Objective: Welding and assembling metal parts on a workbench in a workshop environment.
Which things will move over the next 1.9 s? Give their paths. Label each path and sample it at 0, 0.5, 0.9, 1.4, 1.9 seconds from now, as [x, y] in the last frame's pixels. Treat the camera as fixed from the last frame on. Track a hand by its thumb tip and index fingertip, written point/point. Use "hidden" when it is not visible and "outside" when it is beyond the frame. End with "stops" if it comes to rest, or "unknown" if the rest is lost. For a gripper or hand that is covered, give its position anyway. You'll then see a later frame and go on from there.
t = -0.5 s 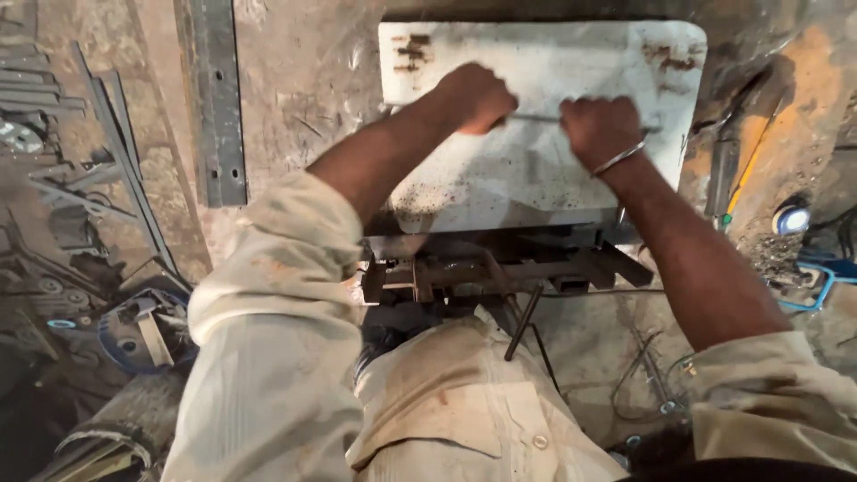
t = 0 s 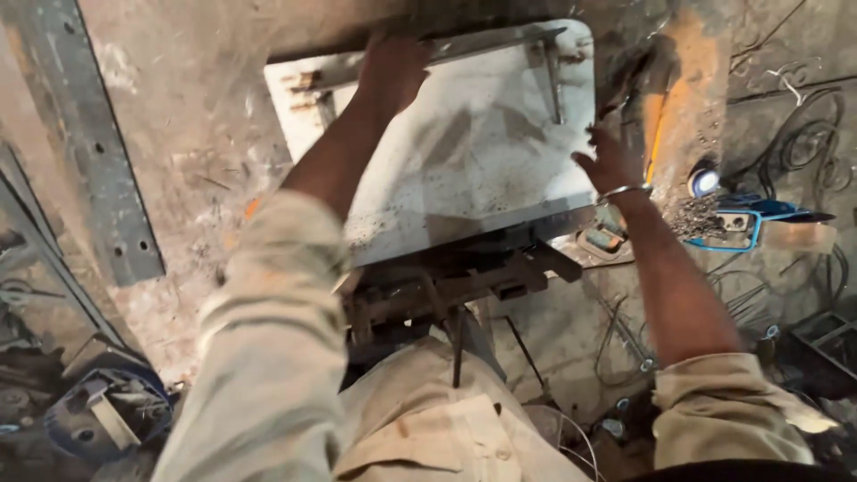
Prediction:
metal bar frame with two rod legs: [434, 55] [423, 35] [423, 35] [423, 35] [447, 68]
left hand: [428, 57]/[423, 51] [336, 161]/[260, 110] [342, 158]/[272, 105] [346, 163]/[290, 98] [385, 238]/[340, 204]
right hand: [571, 150]/[587, 123] [531, 134]/[552, 96] [533, 128]/[549, 91] [536, 127]/[548, 91] [560, 114]/[573, 122]

